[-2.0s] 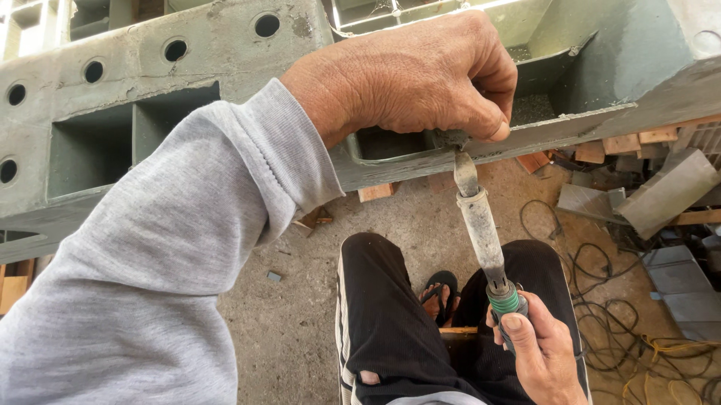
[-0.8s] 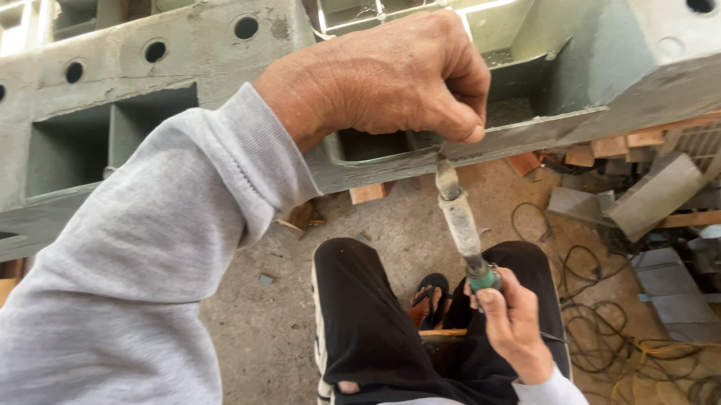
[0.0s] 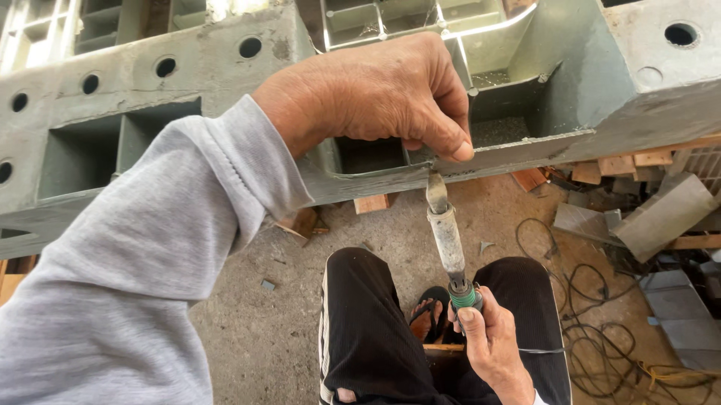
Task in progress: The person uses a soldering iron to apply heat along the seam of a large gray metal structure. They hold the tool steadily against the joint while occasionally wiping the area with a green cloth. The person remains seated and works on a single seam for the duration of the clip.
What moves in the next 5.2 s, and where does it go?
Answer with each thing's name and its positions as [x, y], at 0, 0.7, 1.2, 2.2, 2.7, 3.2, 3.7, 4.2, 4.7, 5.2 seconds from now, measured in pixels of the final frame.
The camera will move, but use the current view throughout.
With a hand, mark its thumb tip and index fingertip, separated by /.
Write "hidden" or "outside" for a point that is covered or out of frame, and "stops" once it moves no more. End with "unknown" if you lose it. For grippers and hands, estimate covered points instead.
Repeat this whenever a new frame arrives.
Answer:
soldering iron with green handle: [453, 261] [463, 264] [463, 264] [471, 275] [465, 266] [459, 262] stops
left hand: [460, 159]/[453, 146] [464, 167]/[458, 150] [465, 169]/[464, 148] [466, 169]/[465, 149] [466, 169]/[465, 149] [462, 170]/[461, 149] [456, 173]/[458, 152] [461, 171]/[462, 148] [468, 173]/[469, 151] [468, 170]/[466, 149]
right hand: [462, 306]/[454, 308] [469, 310]/[457, 308] [471, 312]/[456, 309] [481, 322]/[467, 316] [475, 312]/[462, 308] [469, 307]/[457, 308] [469, 305]/[456, 304] stops

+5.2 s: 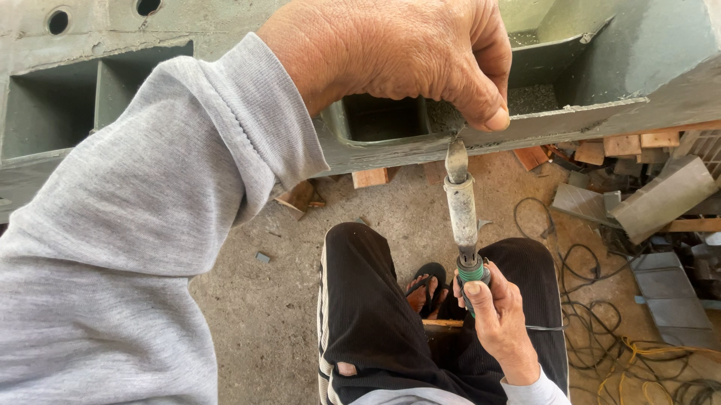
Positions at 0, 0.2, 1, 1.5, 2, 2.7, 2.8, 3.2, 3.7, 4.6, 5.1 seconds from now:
soldering iron with green handle: [465, 237] [465, 237] [468, 245] [459, 244] [450, 244] [454, 240] [455, 240] [455, 239] [462, 242] stops
left hand: [491, 138]/[488, 115] [490, 135]/[488, 112] [491, 141]/[488, 115] [485, 138]/[482, 118] [481, 141]/[472, 121] [494, 142]/[493, 110] [498, 141]/[495, 111] [497, 144]/[494, 114] [500, 140]/[495, 117] [491, 136]/[484, 114] [488, 136]/[482, 117]
right hand: [470, 280]/[456, 279] [471, 282]/[457, 280] [476, 288]/[462, 287] [462, 289]/[447, 285] [456, 286]/[438, 284] [458, 283]/[440, 281] [458, 283]/[440, 281] [457, 283]/[439, 280] [468, 284]/[455, 283] [470, 285]/[457, 283] [468, 281]/[451, 278]

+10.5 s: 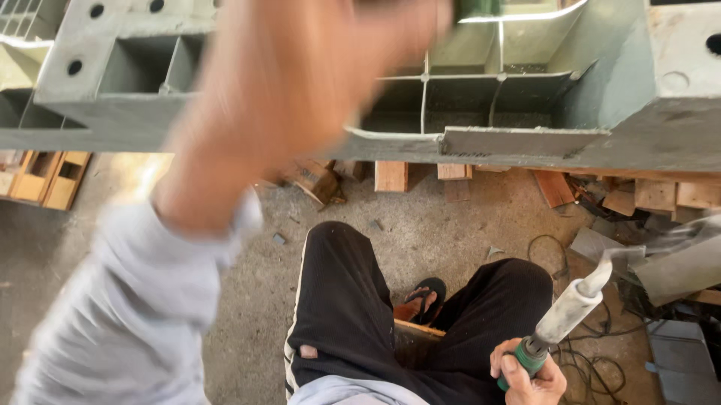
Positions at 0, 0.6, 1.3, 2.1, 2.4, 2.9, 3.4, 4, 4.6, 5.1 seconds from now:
soldering iron with green handle: [554, 326] [561, 333] [579, 321] [563, 323] [554, 305] [528, 292] [469, 241] [457, 236] [461, 222] [462, 224]
green cloth: [475, 8] [442, 180] [525, 164] [388, 179] [329, 25] [272, 21] outside stops
left hand: [409, 82]/[414, 77] [441, 207]/[445, 197] [506, 200]/[510, 184] [398, 198]/[386, 194] [319, 63]/[308, 58] [308, 23]/[280, 35] unknown
right hand: [508, 354]/[507, 347] [517, 358]/[516, 350] [527, 352]/[517, 357] [525, 354]/[519, 344] [518, 354]/[516, 330] [478, 345]/[513, 320] [452, 298]/[478, 282] [443, 275]/[464, 259] [439, 264]/[460, 249] [438, 264]/[457, 251]

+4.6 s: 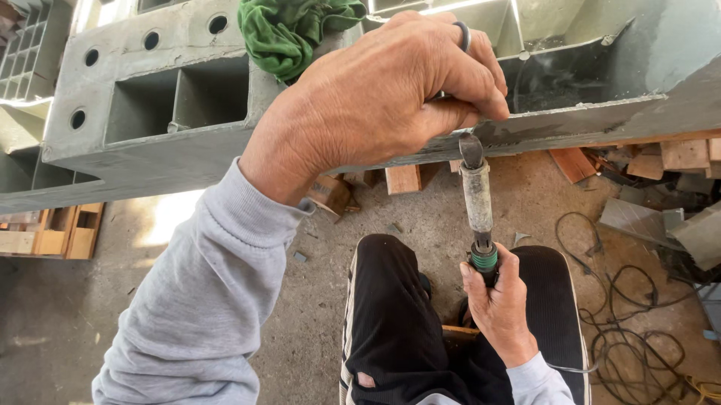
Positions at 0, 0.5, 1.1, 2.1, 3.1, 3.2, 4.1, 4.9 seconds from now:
soldering iron with green handle: [481, 223] [482, 224] [481, 227] [480, 230] [454, 270] [456, 267] [487, 267] [497, 226]
left hand: [479, 114]/[499, 114] [476, 124]/[499, 113] [475, 133]/[497, 110] [473, 120]/[500, 115] [512, 138]/[482, 118] [515, 136]/[489, 117] [496, 142]/[498, 115] [475, 136]/[506, 112]
right hand: [463, 268]/[482, 250] [462, 268]/[480, 252] [463, 272]/[476, 254] [464, 275]/[474, 262] [485, 340]/[429, 339] [486, 337]/[432, 340] [468, 330]/[481, 308] [488, 273]/[509, 254]

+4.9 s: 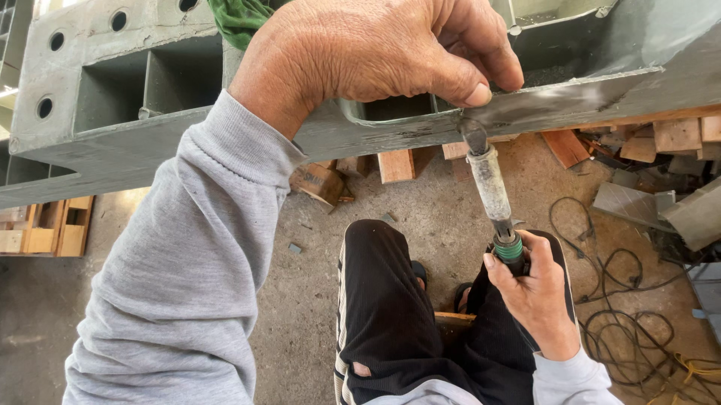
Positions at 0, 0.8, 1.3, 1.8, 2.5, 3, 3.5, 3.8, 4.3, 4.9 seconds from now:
soldering iron with green handle: [498, 210] [502, 209] [512, 217] [531, 216] [548, 220] [575, 217] [579, 218] [578, 217] [587, 219] [588, 220]
left hand: [482, 105]/[513, 81] [477, 111]/[501, 82] [493, 98]/[521, 47] [548, 303]/[551, 259] [590, 294]/[596, 269] [630, 295]/[635, 277] [638, 298]/[641, 274] [638, 297]/[641, 274] [642, 300]/[652, 270] [644, 300]/[650, 270]
right hand: [489, 258]/[510, 238] [496, 251]/[517, 229] [507, 264]/[527, 237] [546, 272]/[565, 231] [574, 281]/[598, 231] [613, 286]/[634, 230] [615, 287]/[638, 230] [613, 286]/[639, 229] [626, 287]/[649, 235] [626, 286]/[648, 234]

